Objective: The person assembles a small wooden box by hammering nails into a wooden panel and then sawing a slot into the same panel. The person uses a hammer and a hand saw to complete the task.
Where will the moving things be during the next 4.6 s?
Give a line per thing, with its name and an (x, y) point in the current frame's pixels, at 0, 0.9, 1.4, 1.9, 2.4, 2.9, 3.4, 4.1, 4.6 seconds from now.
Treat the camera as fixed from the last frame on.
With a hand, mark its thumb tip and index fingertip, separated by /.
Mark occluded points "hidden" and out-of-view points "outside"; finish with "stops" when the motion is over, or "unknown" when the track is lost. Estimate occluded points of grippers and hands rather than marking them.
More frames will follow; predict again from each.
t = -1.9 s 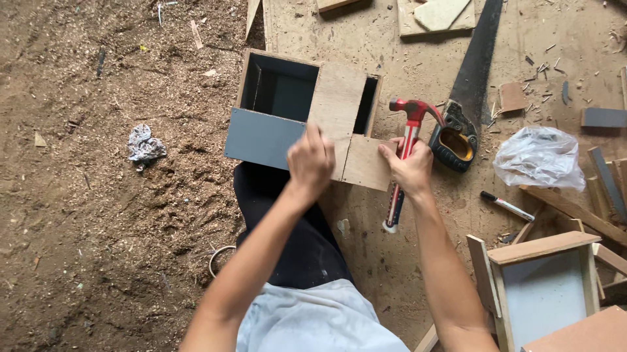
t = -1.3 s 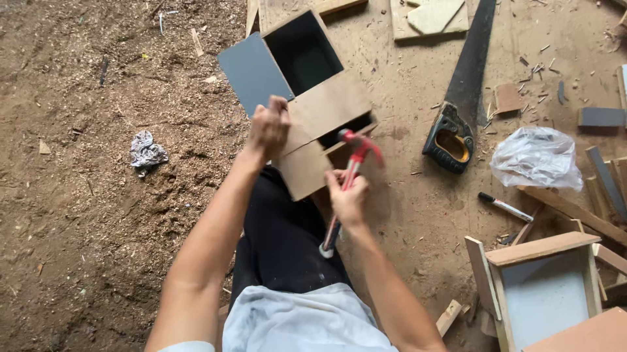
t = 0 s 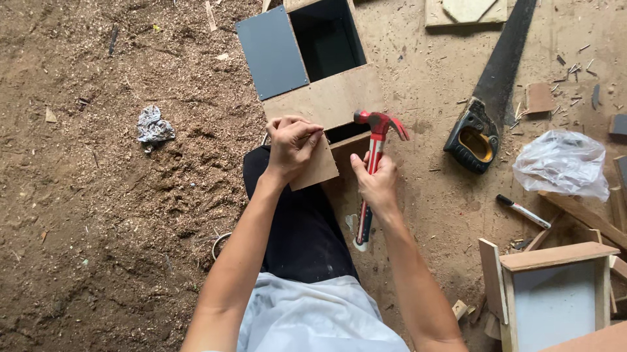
wooden box with grey panel: (312, 86) (315, 85) (320, 81) (319, 85) (321, 85) stops
left hand: (321, 134)/(321, 129) (322, 131)/(323, 128) (325, 131)/(326, 128) (326, 133)/(326, 128) (326, 131)/(328, 127) (329, 133)/(330, 128) (329, 133)/(330, 129) (341, 164)/(319, 101) (341, 165)/(319, 102)

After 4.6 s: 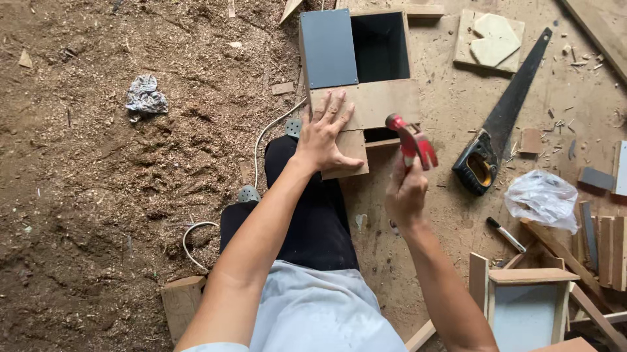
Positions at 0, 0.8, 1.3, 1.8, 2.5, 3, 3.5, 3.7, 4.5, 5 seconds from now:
wooden box with grey panel: (360, 90) (360, 89) (360, 92) (361, 91) (373, 95) (375, 81) (369, 92) (367, 91) stops
red claw hammer: (408, 171) (405, 148) (416, 125) (433, 137) (238, 61) (307, 75) (453, 115) (448, 110) (452, 107) (444, 117)
left hand: (361, 167)/(352, 106) (364, 167)/(352, 104) (362, 168)/(351, 105) (362, 168)/(350, 104) (358, 142)/(359, 106) (382, 165)/(363, 98) (368, 171)/(355, 118) (367, 171)/(357, 119) (366, 171)/(353, 120) (367, 172)/(354, 112)
right hand: (396, 157)/(389, 158) (388, 138)/(393, 149) (390, 119)/(404, 135) (383, 126)/(402, 142) (207, 68)/(217, 71) (263, 68)/(284, 84) (391, 115)/(413, 123) (381, 114)/(415, 122) (386, 117)/(415, 121) (392, 112)/(415, 123)

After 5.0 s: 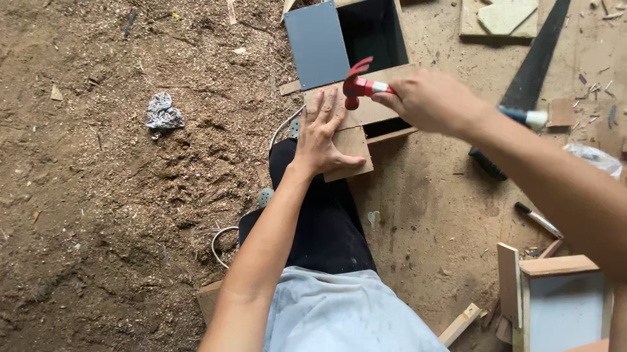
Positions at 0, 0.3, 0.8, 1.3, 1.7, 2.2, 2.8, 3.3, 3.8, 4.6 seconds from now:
red claw hammer: (431, 100) (436, 96) (422, 110) (421, 140) (424, 149) (422, 162) (412, 159) (399, 166) (399, 173) (407, 211)
left hand: (364, 163)/(346, 105) (365, 164)/(346, 103) (363, 163)/(345, 101) (363, 167)/(345, 102) (364, 168)/(347, 103) (364, 168)/(346, 105) (364, 166)/(346, 104) (361, 166)/(345, 102) (335, 128)/(342, 105) (358, 128)/(354, 103)
right hand: (375, 101)/(404, 110) (371, 104)/(399, 108) (385, 105)/(400, 108) (398, 128)/(406, 140) (400, 139)/(400, 146) (405, 144)/(397, 150) (390, 140)/(397, 145) (382, 149)/(391, 157) (377, 159)/(389, 162) (406, 187)/(409, 190)

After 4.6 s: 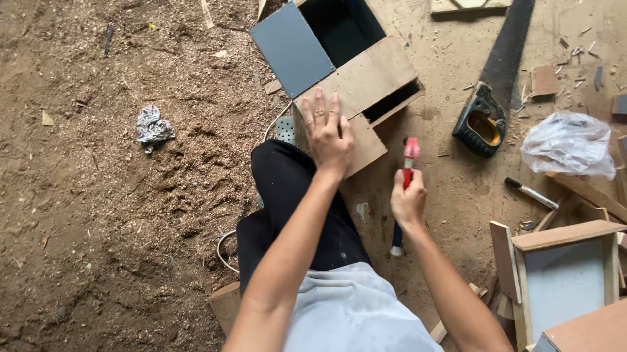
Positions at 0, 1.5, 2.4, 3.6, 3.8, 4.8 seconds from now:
wooden box with grey panel: (339, 76) (349, 93) (322, 82) (325, 73) (326, 71) (318, 68)
red claw hammer: (405, 194) (398, 216) stops
hand saw with black and yellow handle: (501, 70) (499, 90) (475, 112) (418, 101) (419, 113) (423, 121)
left hand: (343, 116)/(335, 90) (370, 91)/(345, 92) (345, 158)/(348, 81) (368, 128)/(356, 60) (368, 122)/(354, 57) (365, 77)/(332, 40)
right hand: (399, 170)/(403, 172) (454, 163)/(470, 139) (449, 196)/(446, 205) (407, 168)/(408, 170) (407, 184)/(409, 196) (415, 208)/(425, 228)

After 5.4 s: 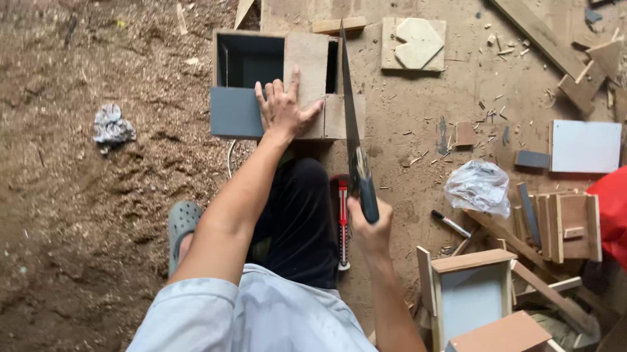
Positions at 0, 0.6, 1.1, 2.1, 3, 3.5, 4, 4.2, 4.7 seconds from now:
hand saw with black and yellow handle: (354, 132) (358, 133) (355, 133) (355, 114) (356, 111) (355, 118) (357, 129) (358, 124) (358, 108)
left hand: (322, 103)/(295, 63) (320, 102)/(301, 64) (320, 100)/(299, 64) (322, 102)/(303, 70) (329, 141)/(321, 83) (328, 140)/(322, 82) (332, 141)/(323, 82) stops
right hand: (352, 202)/(355, 214) (351, 202)/(354, 216) (348, 198)/(350, 211) (344, 177)/(346, 191) (345, 172)/(349, 186) (344, 179)/(348, 194) (351, 204)/(354, 217) (354, 198)/(357, 212) (352, 177)/(355, 191)

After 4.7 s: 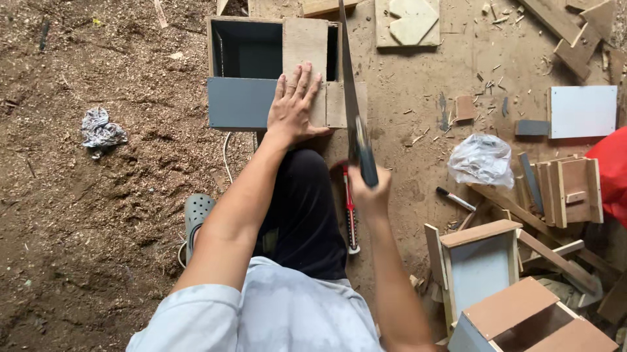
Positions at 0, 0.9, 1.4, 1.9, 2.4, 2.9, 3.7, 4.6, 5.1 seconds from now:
hand saw with black and yellow handle: (352, 98) (351, 107) (352, 103) (350, 117) (350, 142) (351, 138) (350, 138) (352, 116) (352, 122)
right hand: (351, 169)/(355, 183) (349, 178)/(354, 194) (347, 182)/(349, 194) (344, 191)/(348, 205) (347, 215)/(349, 230) (348, 212)/(351, 225) (346, 206)/(346, 215) stops

